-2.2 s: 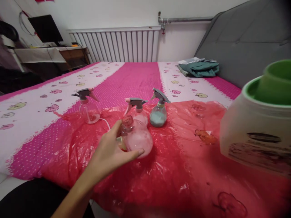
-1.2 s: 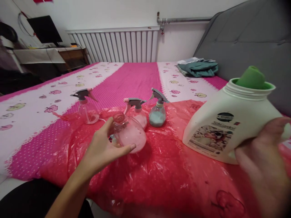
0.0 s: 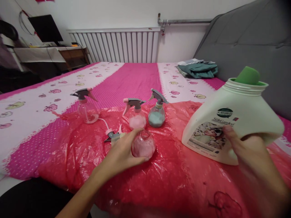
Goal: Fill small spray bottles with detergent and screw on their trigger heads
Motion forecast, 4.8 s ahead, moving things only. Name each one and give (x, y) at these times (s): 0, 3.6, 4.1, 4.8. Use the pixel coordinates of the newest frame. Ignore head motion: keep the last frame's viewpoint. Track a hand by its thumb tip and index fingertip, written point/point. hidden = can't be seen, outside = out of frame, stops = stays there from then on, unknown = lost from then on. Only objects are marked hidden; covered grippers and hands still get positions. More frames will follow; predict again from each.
large white detergent jug: (230, 123) hidden (261, 130) (216, 123)
translucent green detergent cap: (118, 139) outside (263, 70) (237, 79)
left hand: (147, 156)/(144, 131) outside unknown

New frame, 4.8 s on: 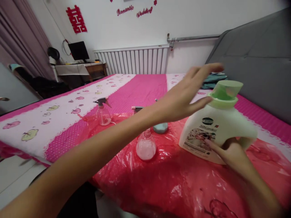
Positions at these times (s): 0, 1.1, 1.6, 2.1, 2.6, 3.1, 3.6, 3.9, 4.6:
clear pink spray bottle body: (146, 147) (146, 147) (146, 147) (146, 147) (146, 147) (146, 147) (146, 149) (149, 151) (138, 138)
gray and pink trigger head: hidden (122, 140) (114, 128) (93, 101) (125, 117) (149, 137) (154, 136) (154, 138) (157, 139)
left hand: (206, 101)/(221, 77) (117, 143)/(118, 145) unknown

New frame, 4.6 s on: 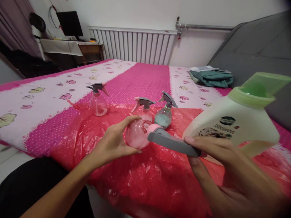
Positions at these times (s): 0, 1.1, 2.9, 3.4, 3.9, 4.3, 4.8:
clear pink spray bottle body: (138, 134) (155, 155) (159, 156) stops
gray and pink trigger head: (172, 141) (175, 143) hidden hidden (175, 152) stops
left hand: (143, 150)/(141, 119) (160, 178)/(154, 139) (163, 175)/(158, 140) (162, 175)/(158, 139) (162, 174)/(158, 140) (162, 174)/(157, 138) (164, 176)/(158, 139)
right hand: (199, 151)/(189, 144) (179, 150)/(177, 142) unknown

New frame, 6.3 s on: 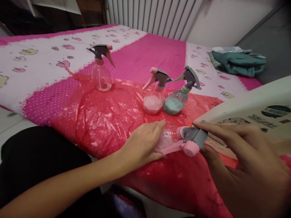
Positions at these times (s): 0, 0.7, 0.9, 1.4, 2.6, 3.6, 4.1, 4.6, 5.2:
clear pink spray bottle body: (165, 139) (167, 141) (168, 140) (166, 140) (149, 136) (174, 136) (173, 133) (169, 136) (169, 136)
gray and pink trigger head: (193, 139) (194, 127) (193, 125) (189, 117) (186, 121) (189, 115) (222, 112) (286, 125) (223, 122)
left hand: (167, 152)/(169, 124) (173, 160)/(170, 128) (172, 159)/(170, 125) (173, 158)/(171, 121) (184, 133)/(182, 131) (184, 137)/(178, 126) (185, 135)/(176, 124) (185, 139)/(172, 127) (185, 140)/(173, 127)
right hand: (200, 137)/(197, 124) (193, 131)/(201, 136) (190, 128)/(199, 133) (182, 119)/(197, 130) (185, 132)/(185, 126) (181, 126)/(187, 122) (199, 127)/(204, 121) (232, 133)/(257, 116) (199, 133)/(214, 127)

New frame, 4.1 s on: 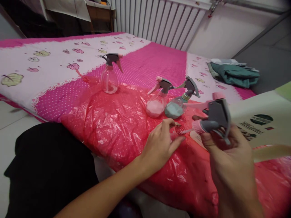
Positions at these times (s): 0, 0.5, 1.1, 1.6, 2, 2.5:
clear pink spray bottle body: (175, 134) (171, 136) (171, 137) (171, 139) stops
gray and pink trigger head: (217, 117) (264, 129) (218, 125) (205, 127) (259, 135) (212, 131)
left hand: (185, 136)/(177, 126) (185, 140)/(174, 129) (185, 141)/(175, 129) stops
right hand: (197, 129)/(202, 124) (224, 134)/(244, 121) (197, 134)/(210, 130) (189, 135)/(200, 131) (213, 140)/(237, 123) (191, 137)/(204, 131)

